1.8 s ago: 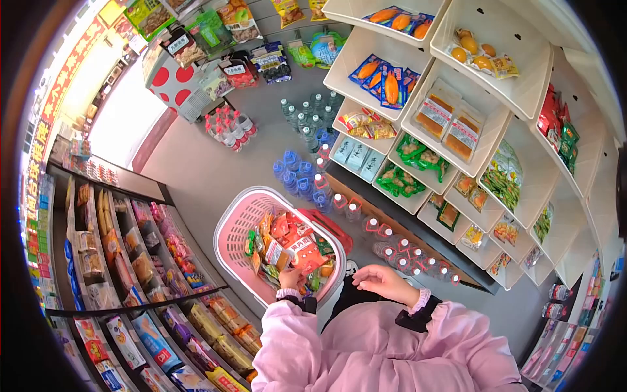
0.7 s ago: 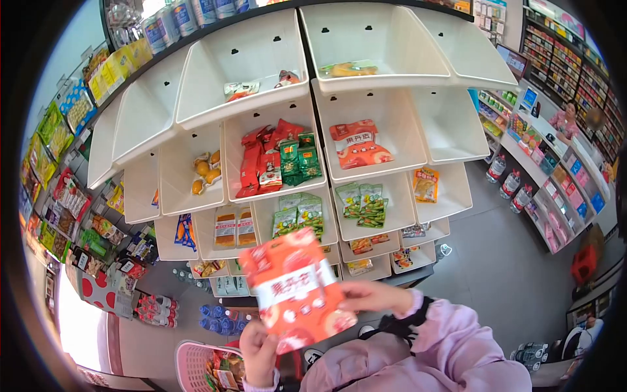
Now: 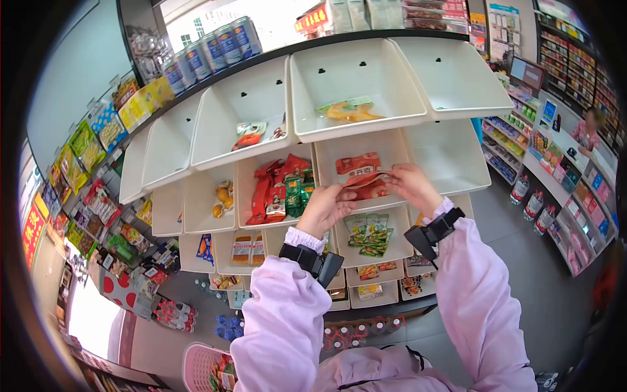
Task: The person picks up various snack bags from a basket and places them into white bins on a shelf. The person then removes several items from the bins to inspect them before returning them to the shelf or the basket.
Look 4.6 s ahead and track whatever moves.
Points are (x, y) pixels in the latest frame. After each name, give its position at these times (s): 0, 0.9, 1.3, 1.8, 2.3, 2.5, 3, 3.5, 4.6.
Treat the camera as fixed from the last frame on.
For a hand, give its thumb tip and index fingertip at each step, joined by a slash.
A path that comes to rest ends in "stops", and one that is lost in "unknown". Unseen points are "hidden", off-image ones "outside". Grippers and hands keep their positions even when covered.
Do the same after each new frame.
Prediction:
red-orange hawthorn snack bag: (366, 183) (346, 188) stops
clear pack of brown snack strips: (226, 381) (226, 381) (226, 381) (225, 381) (227, 382) (220, 373) (231, 281) (244, 248) (242, 252)
left hand: (343, 184)/(350, 187) (283, 301)/(288, 294) (217, 375)/(217, 373) outside/(227, 391) outside (214, 380)/(219, 380) (218, 297)/(219, 292) (234, 256)/(230, 256) outside/(219, 391)
right hand: (393, 171)/(389, 170) (330, 283)/(322, 268) (247, 359)/(243, 355) (227, 374)/(232, 371) (226, 378)/(228, 377) (223, 369)/(224, 368) (238, 290)/(236, 287) (246, 260)/(244, 258) (219, 360)/(218, 359)

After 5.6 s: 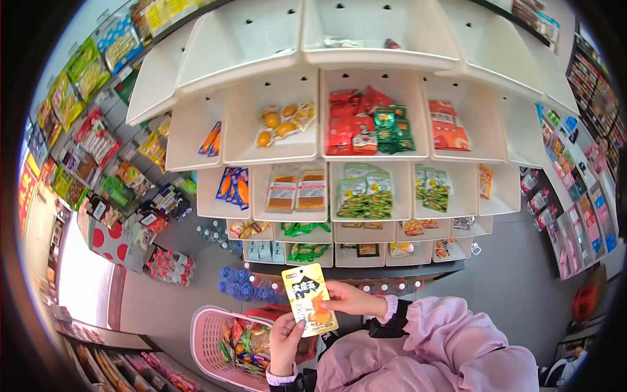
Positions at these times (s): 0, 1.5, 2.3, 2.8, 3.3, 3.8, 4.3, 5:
yellow snack packet: (310, 299) (371, 248) (339, 225) stops
small red and white snack packet: hidden hidden hidden (235, 330) (243, 333) (273, 278) (345, 168) hidden
left hand: (303, 324)/(301, 314) (364, 255)/(364, 254) (327, 259)/(330, 255) (246, 328)/(248, 330) (248, 334)/(250, 336) (269, 294)/(265, 293) (328, 189)/(322, 182) (354, 149)/(352, 143)
right hand: (320, 305)/(309, 291) (384, 256)/(382, 246) (362, 220)/(361, 219) (296, 290)/(292, 289) (292, 309)/(288, 308) (288, 283)/(285, 278) (360, 180)/(360, 168) (382, 139)/(381, 125)

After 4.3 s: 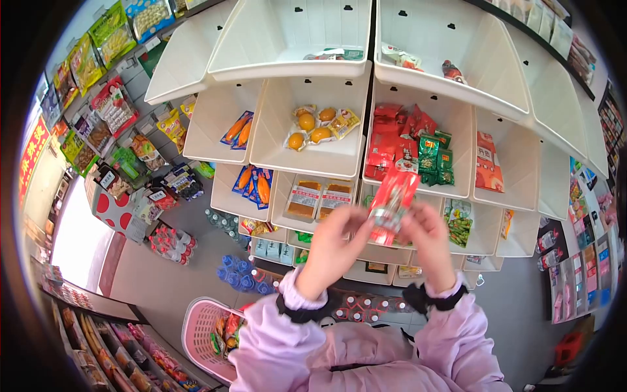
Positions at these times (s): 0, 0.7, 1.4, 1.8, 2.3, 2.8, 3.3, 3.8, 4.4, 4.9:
small red and white snack packet: (392, 204) hidden hidden hidden hidden (408, 163) stops
red-orange hawthorn snack bag: (230, 323) (230, 323) (230, 323) (233, 322) (225, 338) (248, 317) (459, 248) (501, 165) (488, 176) (488, 176)
left hand: (371, 224)/(366, 215) (401, 180)/(400, 173) (233, 328)/(236, 327) (235, 325)/(238, 325) (223, 351)/(224, 347) (247, 357)/(246, 355) (438, 299)/(442, 284) (506, 188)/(496, 169) (505, 236)/(511, 224) (289, 332)/(286, 322)
right hand: (405, 219)/(405, 204) (428, 171)/(430, 157) (288, 320)/(285, 317) (294, 318)/(291, 316) (275, 330)/(273, 328) (292, 330)/(284, 327) (488, 278)/(482, 267) (524, 178)/(519, 175) (516, 209)/(514, 189) (373, 298)/(368, 291)

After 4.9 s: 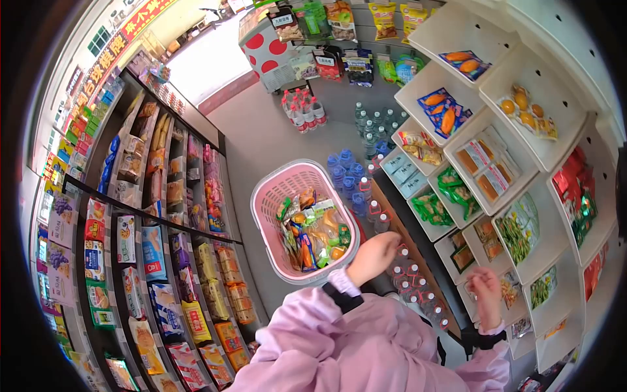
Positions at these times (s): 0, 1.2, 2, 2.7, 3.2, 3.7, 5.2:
bright green snack packet: (283, 208) (287, 204) (427, 231) (463, 200) (466, 193) (461, 188) (460, 194)
small dark green snack packet: (344, 234) (344, 234) (344, 234) (344, 234) (344, 234) (344, 234) (444, 258)
left hand: (395, 248)/(399, 237) (287, 211)/(285, 209) (409, 227)/(424, 218) (466, 190)/(467, 187) (464, 196)/(463, 186) (449, 201)/(453, 189) (456, 251)/(460, 246)
right hand: (476, 278)/(477, 269) (336, 234)/(334, 233) (421, 233)/(423, 228) (471, 207)/(472, 203) (470, 204)/(467, 200) (477, 201)/(473, 198) (451, 276)/(455, 260)

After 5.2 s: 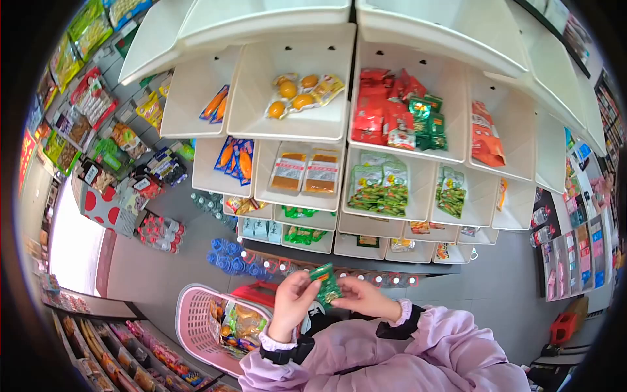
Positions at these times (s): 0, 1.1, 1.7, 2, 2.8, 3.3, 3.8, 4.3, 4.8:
small dark green snack packet: (325, 284) (424, 114) hidden hidden hidden (428, 135) stops
clear silvery snack packet: (215, 329) (215, 329) (215, 329) (215, 326) (207, 329) (293, 291) (420, 278) (473, 247) hidden
left hand: (318, 284)/(317, 276) (419, 136)/(415, 128) (205, 322)/(203, 319) (210, 336)/(208, 336) (203, 337)/(201, 333) (274, 312)/(273, 302) (413, 290)/(415, 280) (470, 253)/(467, 254) (472, 235)/(470, 235)
right hand: (336, 302)/(329, 286) (450, 148)/(445, 130) (265, 318)/(259, 313) (242, 326)/(238, 322) (246, 323)/(243, 320) (323, 302)/(317, 294) (449, 291)/(447, 286) (491, 254)/(489, 252) (488, 240)/(488, 238)

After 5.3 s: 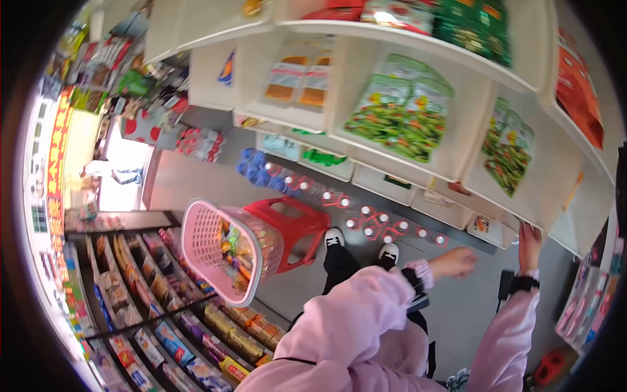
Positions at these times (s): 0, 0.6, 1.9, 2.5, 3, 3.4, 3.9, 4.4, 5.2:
clear-wrapped golden egg: hidden hidden (222, 241) (168, 102) (217, 0) (209, 11) stops
orange snack packet: (219, 229) (219, 229) (219, 229) (219, 229) (219, 229) (219, 229) (216, 229) (234, 232) (219, 240)
left hand: (473, 267)/(475, 261) (230, 261)/(233, 257) (221, 248)/(225, 245) (157, 121)/(173, 101) (216, 11)/(220, 10) (134, 102)/(131, 90) (208, 238)/(210, 234) (224, 233)/(226, 230) (191, 257)/(191, 254)
right hand: (529, 226)/(529, 219) (305, 246)/(302, 241) (228, 240)/(229, 239) (178, 106)/(192, 103) (215, 3)/(214, 15) (156, 98)/(171, 59) (212, 237)/(212, 234) (215, 243)/(217, 238) (214, 247)/(220, 235)

